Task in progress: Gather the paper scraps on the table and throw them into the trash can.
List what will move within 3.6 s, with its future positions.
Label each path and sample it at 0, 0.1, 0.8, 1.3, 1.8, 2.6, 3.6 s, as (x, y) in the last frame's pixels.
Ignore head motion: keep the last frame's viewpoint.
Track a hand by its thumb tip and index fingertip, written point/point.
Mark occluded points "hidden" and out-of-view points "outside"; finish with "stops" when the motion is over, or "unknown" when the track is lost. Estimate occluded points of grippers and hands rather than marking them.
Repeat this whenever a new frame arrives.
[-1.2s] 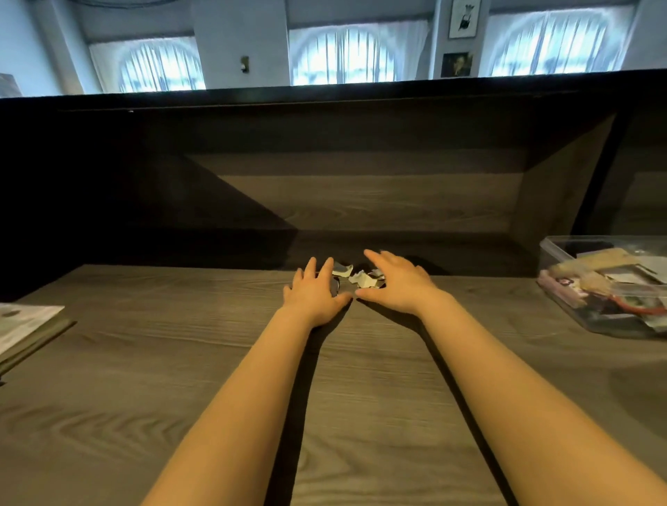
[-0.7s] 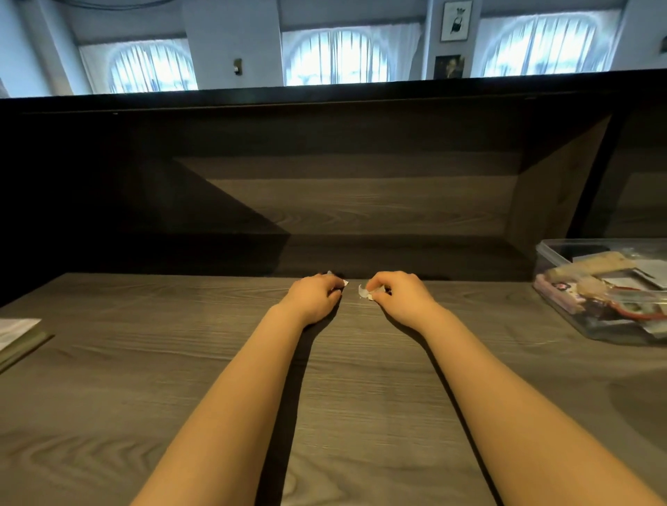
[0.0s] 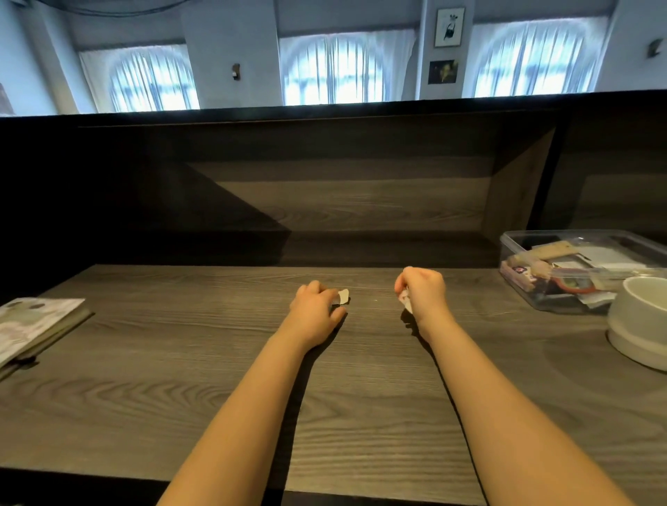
bunch of white paper scraps: (342, 297) (340, 299) (340, 314) (339, 308) (286, 261) outside hidden
bunch of white paper scraps: (405, 300) (414, 297) (401, 296) (392, 294) (361, 296) outside hidden
left hand: (345, 305)/(339, 290) (345, 303)/(336, 294) (347, 305)/(335, 312) (343, 302)/(333, 315) (281, 244)/(289, 264) outside outside
right hand: (400, 280)/(396, 291) (406, 260)/(407, 281) (361, 266)/(369, 291) (377, 244)/(374, 271) (340, 243)/(339, 272) outside outside

